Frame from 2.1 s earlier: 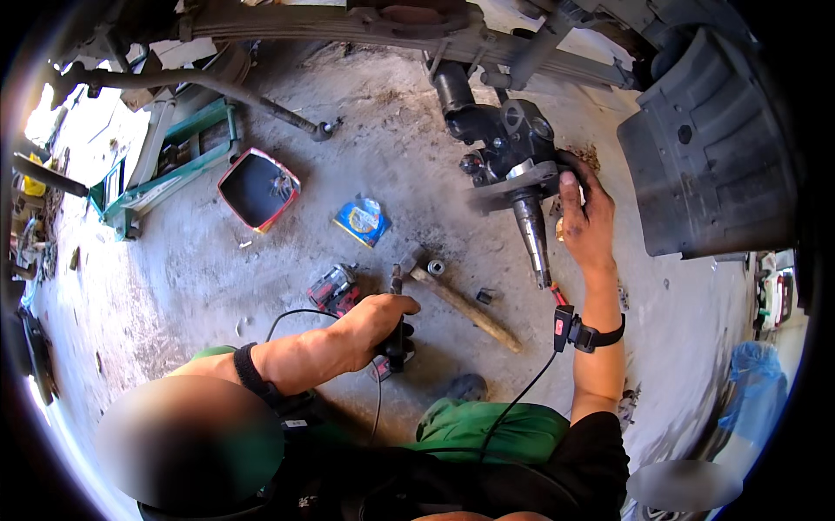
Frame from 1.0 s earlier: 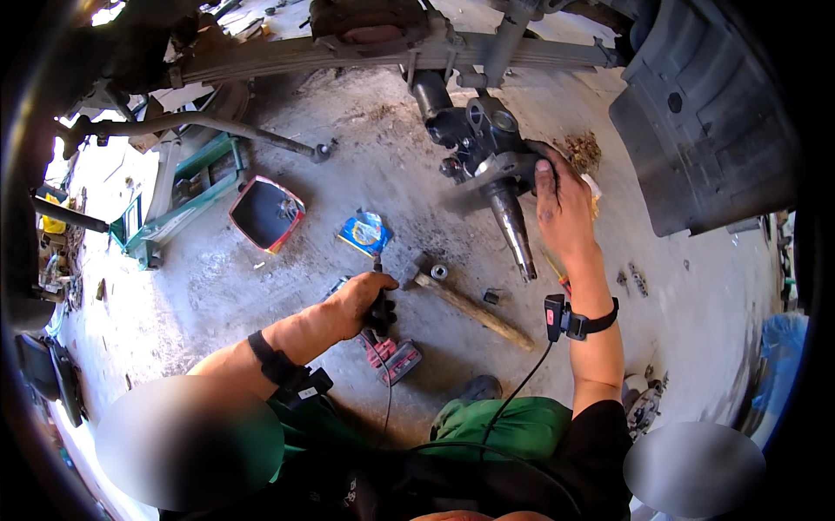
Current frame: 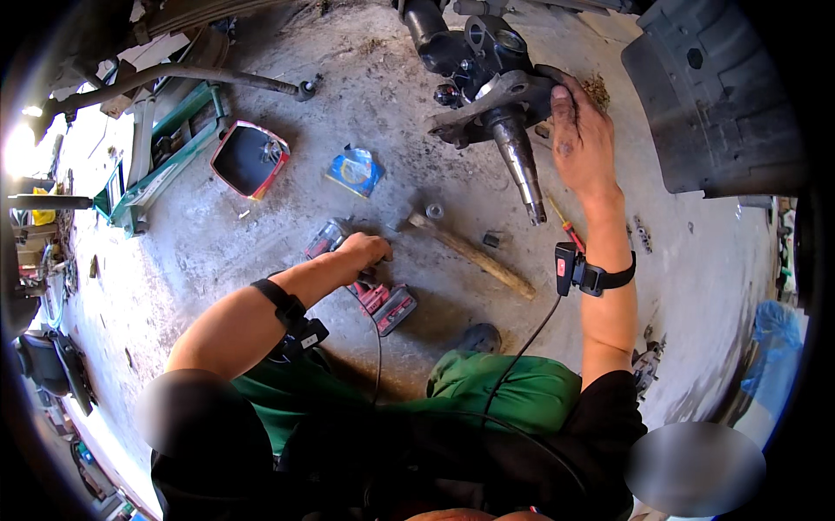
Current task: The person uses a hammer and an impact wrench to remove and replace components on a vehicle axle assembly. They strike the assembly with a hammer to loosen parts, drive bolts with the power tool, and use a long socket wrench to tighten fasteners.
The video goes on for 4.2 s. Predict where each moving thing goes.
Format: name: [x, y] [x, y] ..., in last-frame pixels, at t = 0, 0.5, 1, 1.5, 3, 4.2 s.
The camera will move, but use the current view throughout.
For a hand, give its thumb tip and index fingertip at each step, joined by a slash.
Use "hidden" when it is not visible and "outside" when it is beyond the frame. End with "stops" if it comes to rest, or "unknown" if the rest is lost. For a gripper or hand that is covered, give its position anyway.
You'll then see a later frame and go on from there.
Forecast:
black-handled pliers: [370, 271] [360, 258] [349, 242] [349, 242] [369, 249] [371, 269]
wooden-handled hammer: [465, 249] [465, 249] [465, 249] [465, 249] [439, 233] [439, 238]
left hand: [393, 259]/[392, 257] [345, 264]/[340, 248] [310, 205]/[291, 200] [314, 222]/[293, 213] [341, 264]/[338, 250] [347, 295]/[343, 293]
right hand: [559, 91]/[556, 77] [563, 91]/[560, 77] [571, 88]/[567, 75] [478, 225]/[483, 207] [455, 253]/[453, 222] [454, 245]/[452, 233]

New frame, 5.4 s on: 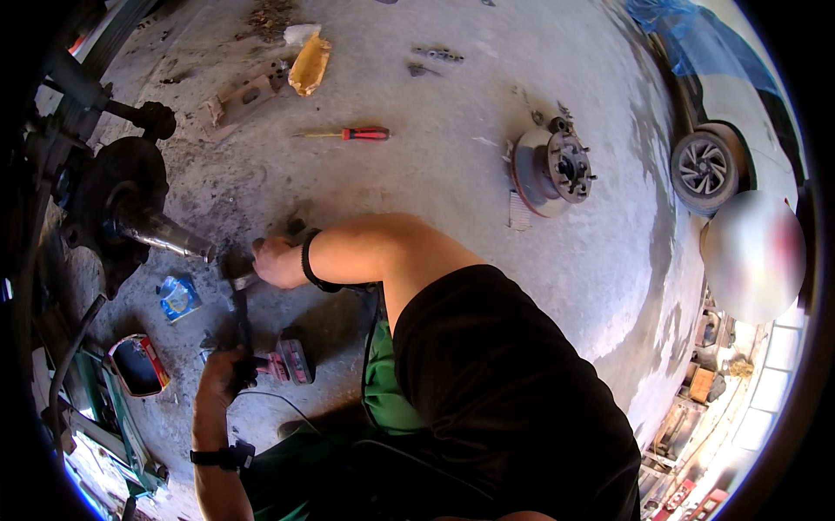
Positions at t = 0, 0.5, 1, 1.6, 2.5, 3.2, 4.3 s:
black-handled pliers: [244, 339] [198, 338] [123, 393] [122, 449] [124, 415] [119, 410] [166, 382]
wooden-handled hammer: [250, 277] [253, 279] [259, 273] [252, 272] [303, 229] [307, 256] [307, 256]
left hand: [242, 347]/[248, 352] [192, 345]/[210, 346] [118, 400]/[134, 383] [112, 443]/[112, 417] [115, 420]/[126, 394] [116, 418]/[124, 398] [156, 380]/[166, 370]
right hand: [282, 271]/[272, 259] [287, 272]/[276, 259] [290, 257]/[279, 249] [277, 249]/[266, 237] [313, 224]/[299, 196] [316, 212]/[300, 200] [293, 170]/[291, 158]

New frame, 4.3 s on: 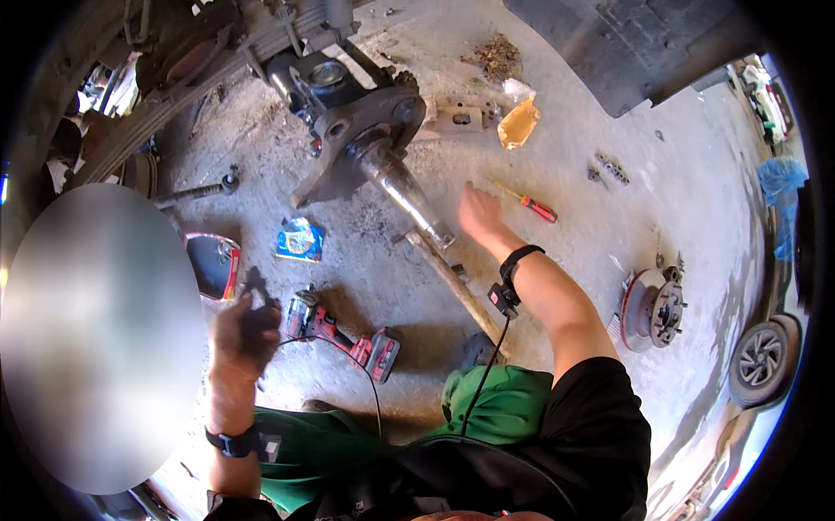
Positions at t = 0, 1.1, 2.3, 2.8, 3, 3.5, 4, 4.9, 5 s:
black-handled pliers: [258, 302] [360, 303] [345, 304] [349, 309] [344, 303] [351, 317] stops
large black impact socket: hidden hidden hidden [469, 191] [436, 217] [386, 346] [459, 376] hidden hidden
dark impact socket: hidden hidden [491, 103] [479, 173] [438, 197] [399, 317] [712, 421] hidden hidden
left hand: [246, 293]/[264, 292] [374, 306]/[379, 311] [367, 335]/[355, 335] [364, 340]/[342, 331] [361, 316]/[348, 312] [374, 324]/[381, 324] [459, 364]/[469, 345] unknown
right hand: [468, 202]/[470, 192] [428, 105]/[429, 84] [467, 104]/[467, 95] [466, 171]/[469, 182] [424, 201]/[437, 213] [380, 316]/[394, 327] [727, 398]/[712, 412] unknown

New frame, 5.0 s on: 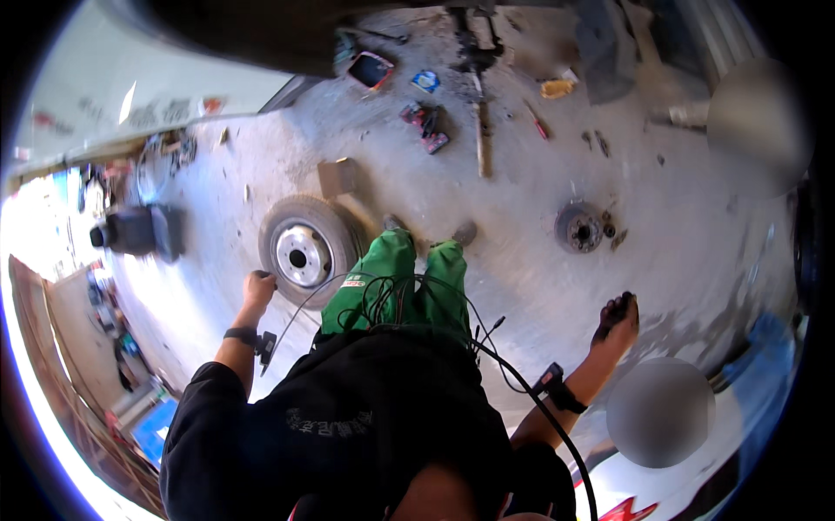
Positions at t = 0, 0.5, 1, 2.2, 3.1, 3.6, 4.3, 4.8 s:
large black impact socket: [264, 275] hidden hidden [281, 433] [174, 337] [138, 265] [113, 172] [95, 79]
dark impact socket: [616, 310] [566, 192] [261, 135] [155, 298] [105, 203] [130, 176] [109, 39] [127, 5]
left hand: [274, 277]/[274, 282] [331, 396]/[335, 399] [365, 418]/[371, 419] [277, 429]/[278, 427] [172, 332]/[173, 333] [101, 226]/[102, 226] [112, 166]/[116, 164] [96, 75]/[98, 75]
right hand: [634, 293]/[625, 291] [566, 158]/[559, 166] [244, 141]/[271, 137] [149, 297]/[158, 295] [103, 204]/[109, 202] [129, 165]/[132, 172] [109, 38]/[111, 39] [128, 3]/[130, 6]

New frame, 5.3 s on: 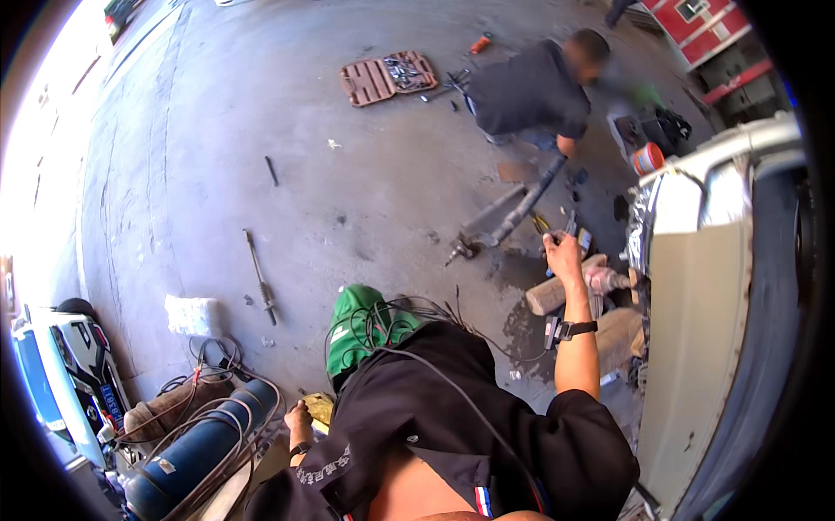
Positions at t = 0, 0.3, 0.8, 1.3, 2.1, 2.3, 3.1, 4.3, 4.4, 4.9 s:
large black impact socket: [290, 381] [276, 339] [240, 114] [354, 57] [373, 79] [371, 78] [359, 72] outside outside outside
dark impact socket: [555, 240] [518, 176] [494, 117] [435, 84] [421, 97] [414, 95] [402, 40] outside outside outside
steel socket: hidden hidden hidden hidden hidden [413, 92] [396, 41] hidden hidden hidden
left hand: [299, 399]/[303, 403] [274, 324]/[277, 328] [251, 110]/[251, 116] [363, 57]/[360, 61] [382, 78]/[378, 81] [379, 77]/[377, 80] [363, 72]/[364, 74] outside outside outside
right hand: [543, 234]/[546, 242] [510, 169]/[515, 174] [488, 110]/[491, 118] [430, 82]/[433, 86] [417, 96]/[422, 99] [416, 90]/[414, 95] [395, 40]/[402, 42] outside outside outside

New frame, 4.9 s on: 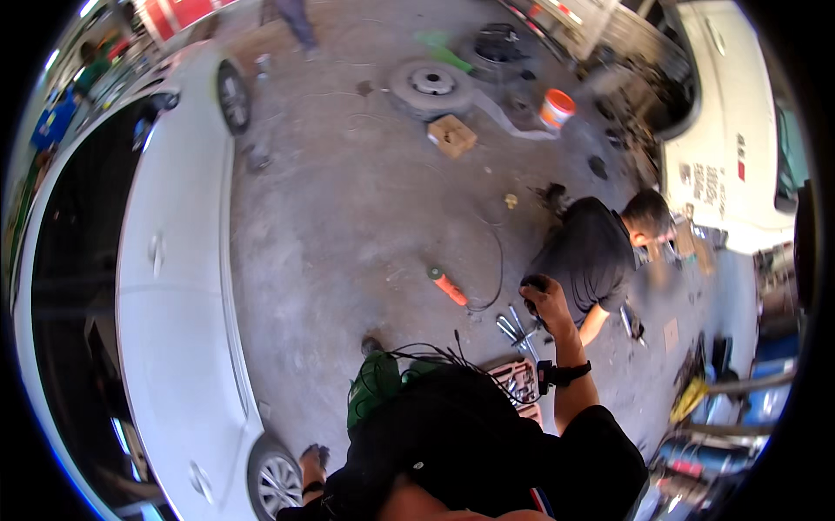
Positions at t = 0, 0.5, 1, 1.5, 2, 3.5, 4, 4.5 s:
large black impact socket: [317, 455] [256, 258] [309, 187] [408, 79] [457, 78] hidden hidden [501, 69]
dark impact socket: [534, 285] [538, 232] [550, 148] [577, 135] [617, 123] [610, 140] [609, 141] [602, 119]
left hand: [313, 443]/[316, 443] [260, 251]/[265, 253] [314, 179]/[318, 182] [414, 75]/[414, 80] [460, 77]/[461, 81] unknown
right hand: [527, 288]/[527, 288] [531, 225]/[528, 230] [543, 138]/[543, 151] [585, 133]/[578, 136] [613, 119]/[612, 124] [610, 140]/[614, 140] [609, 141]/[609, 143] [602, 115]/[603, 121]

